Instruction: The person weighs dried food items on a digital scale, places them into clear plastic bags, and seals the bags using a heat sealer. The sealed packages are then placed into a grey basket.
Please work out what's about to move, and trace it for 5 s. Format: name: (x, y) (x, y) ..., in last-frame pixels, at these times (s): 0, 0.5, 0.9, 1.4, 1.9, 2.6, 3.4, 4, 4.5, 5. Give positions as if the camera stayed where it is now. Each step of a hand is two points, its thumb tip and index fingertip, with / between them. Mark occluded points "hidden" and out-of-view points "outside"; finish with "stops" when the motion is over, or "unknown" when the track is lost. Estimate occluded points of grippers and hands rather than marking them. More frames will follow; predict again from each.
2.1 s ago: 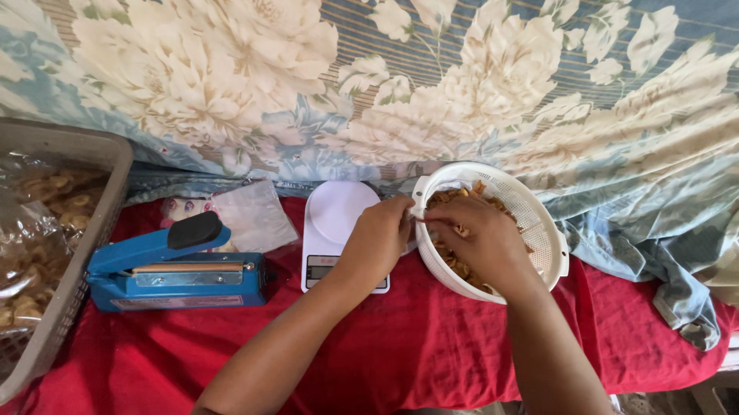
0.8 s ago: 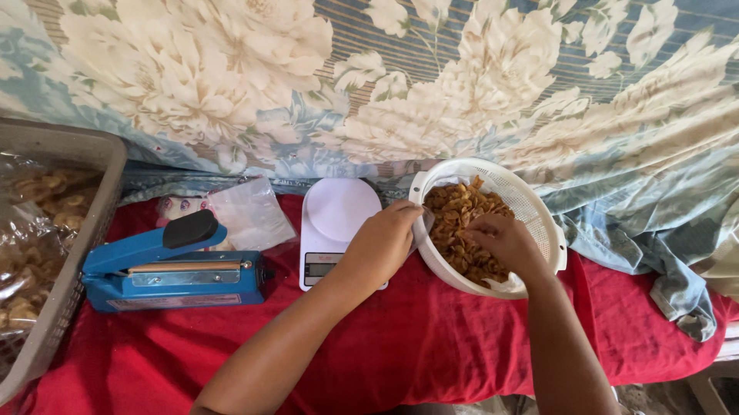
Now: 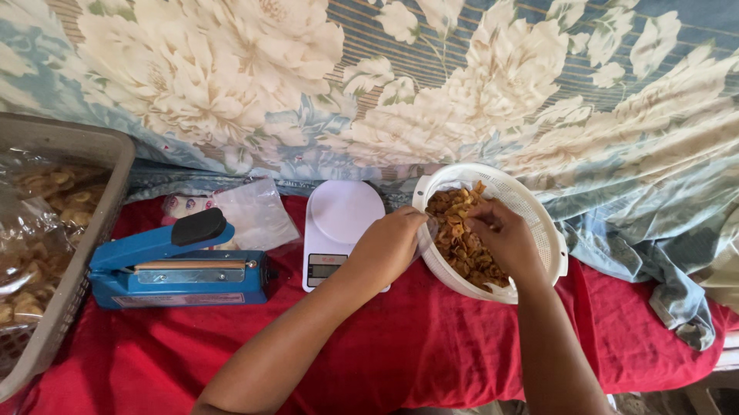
small clear plastic bag: (425, 234) (418, 234) (419, 235) (420, 236) (420, 235) (420, 230) (416, 245) (416, 237) (417, 247) (415, 254)
left hand: (412, 236)/(426, 219) (408, 232)/(421, 215) (409, 235)/(421, 218) (409, 233)/(422, 218) (411, 235)/(424, 218) (422, 231)/(422, 213) (411, 240)/(417, 222) (410, 232)/(417, 209) (410, 246)/(417, 234) (413, 246)/(421, 233)
right hand: (467, 225)/(468, 219) (463, 228)/(462, 218) (467, 230)/(470, 226) (458, 220)/(456, 211) (473, 229)/(475, 227) (427, 223)/(441, 230) (482, 217)/(480, 210) (465, 219)/(458, 209) (476, 221)/(473, 212) (456, 221)/(451, 209)

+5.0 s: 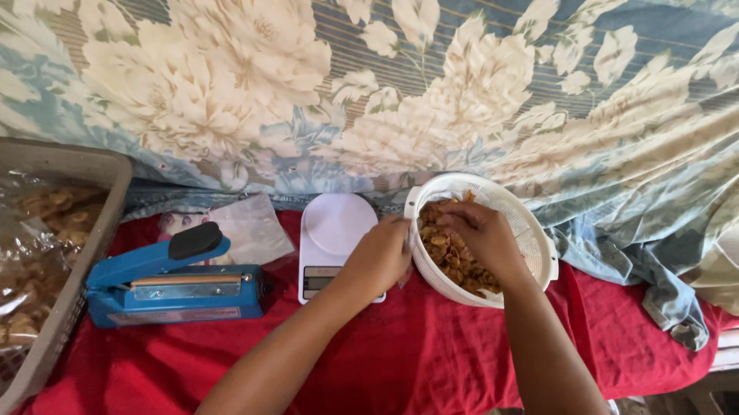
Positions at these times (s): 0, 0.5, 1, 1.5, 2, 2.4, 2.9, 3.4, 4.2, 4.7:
small clear plastic bag: (408, 254) (406, 235) (406, 237) (408, 236) (408, 235) (412, 245) (413, 244) (411, 241) (409, 236) (408, 234)
left hand: (405, 245)/(413, 233) (403, 240)/(406, 227) (415, 250)/(405, 228) (417, 250)/(410, 220) (415, 253)/(407, 218) (419, 260)/(412, 230) (420, 260)/(412, 228) (418, 257)/(410, 227) (415, 255)/(408, 228) (412, 254)/(404, 227)
right hand: (447, 221)/(441, 210) (448, 220)/(446, 215) (429, 222)/(423, 212) (450, 229)/(453, 231) (476, 253)/(485, 252) (473, 245)/(479, 243) (474, 246)/(476, 241) (458, 240)/(466, 239) (443, 225)/(441, 213) (480, 258)/(484, 253)

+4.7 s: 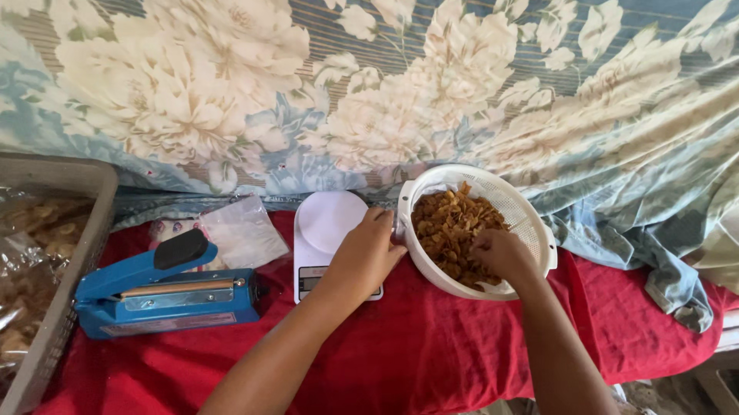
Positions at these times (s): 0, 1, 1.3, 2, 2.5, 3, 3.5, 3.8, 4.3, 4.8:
small clear plastic bag: (396, 231) (401, 237) (401, 231) (400, 229) (406, 234) stops
left hand: (402, 251)/(392, 223) (411, 252)/(399, 219) (409, 249)/(397, 216) (405, 248)/(392, 213) (413, 247)/(404, 223) (411, 249)/(402, 219) (415, 254)/(410, 230) (414, 253)/(406, 224) (415, 254)/(408, 229) (413, 253)/(403, 219)
right hand: (474, 252)/(477, 248) (469, 210)/(469, 204) (454, 247)/(481, 211) (467, 224)/(462, 211) (428, 223)/(429, 216) (452, 236)/(452, 232) (434, 221)/(430, 213) (444, 245)/(448, 238) (439, 223)/(439, 216) (462, 234)/(464, 234)

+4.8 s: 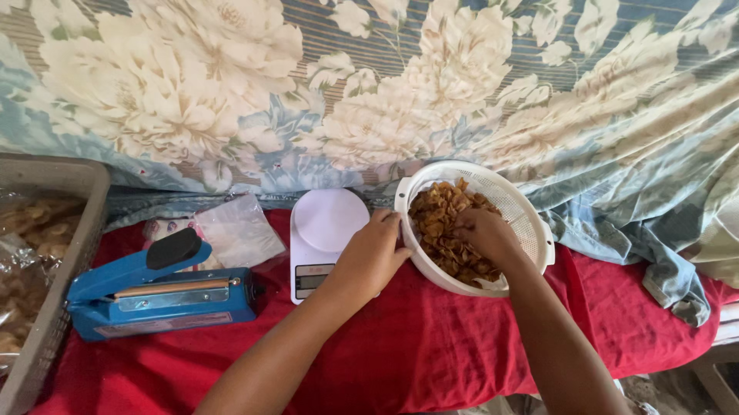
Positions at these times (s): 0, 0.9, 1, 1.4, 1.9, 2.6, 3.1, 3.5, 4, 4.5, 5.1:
small clear plastic bag: (400, 235) (397, 230) (396, 230) (399, 231) (398, 232) (390, 222) stops
left hand: (408, 252)/(398, 217) (406, 246)/(396, 213) (405, 247)/(394, 215) (406, 248)/(398, 217) (406, 246)/(398, 221) (398, 242)/(389, 212) (398, 238)/(386, 201) stops
right hand: (459, 231)/(460, 230) (474, 252)/(474, 235) (472, 249)/(472, 234) (472, 226)/(463, 218) (423, 219)/(414, 208) (470, 262)/(491, 223) (469, 268)/(484, 213) (469, 266)/(478, 216) (473, 266)/(478, 228) (451, 221)/(458, 197) (462, 219)/(461, 210)

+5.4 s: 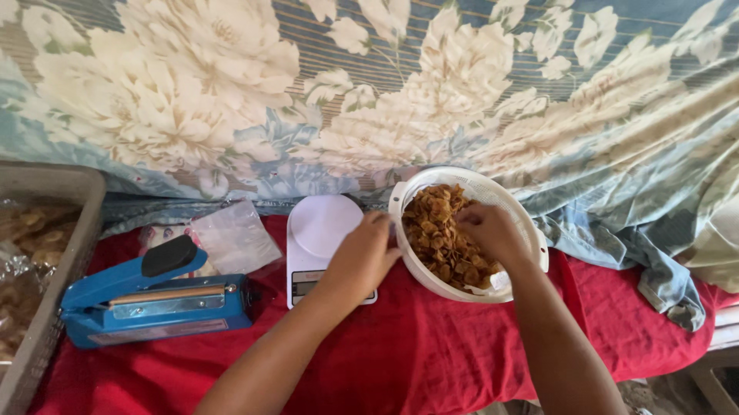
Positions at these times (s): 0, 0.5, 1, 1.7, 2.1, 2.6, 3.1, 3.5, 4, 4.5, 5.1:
left hand: (400, 251)/(392, 219) (401, 251)/(391, 218) (399, 248)/(389, 216) (399, 249)/(392, 226) (400, 246)/(389, 216) (395, 244)/(383, 210) (392, 242)/(380, 206) (393, 243)/(383, 209) (395, 242)/(386, 212) (399, 243)/(390, 217) (394, 240)/(383, 207)
right hand: (454, 224)/(454, 219) (433, 221)/(433, 215) (418, 220)/(420, 212) (426, 209)/(431, 208) (438, 226)/(451, 196) (445, 222)/(443, 202) (432, 231)/(436, 223) (447, 226)/(443, 209) (455, 237)/(450, 235) (448, 217)/(447, 213) (442, 233)/(447, 233)

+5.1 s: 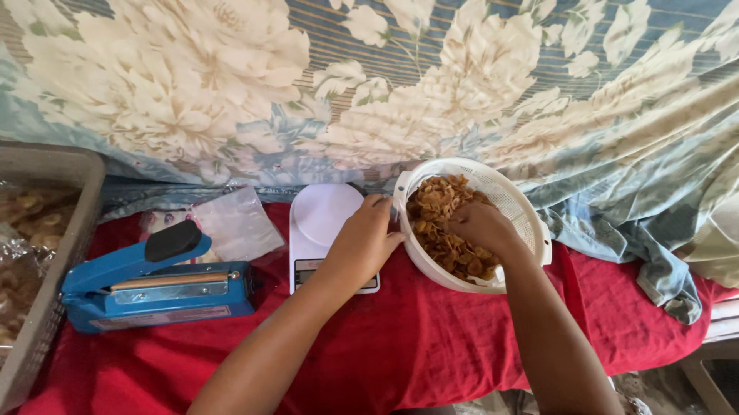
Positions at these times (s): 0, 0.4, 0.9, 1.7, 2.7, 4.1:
right hand: (448, 227)/(454, 227) (441, 204)/(448, 205) (432, 199)/(429, 199) (471, 195)/(468, 190) (453, 223)/(448, 212) (480, 239)/(481, 238)

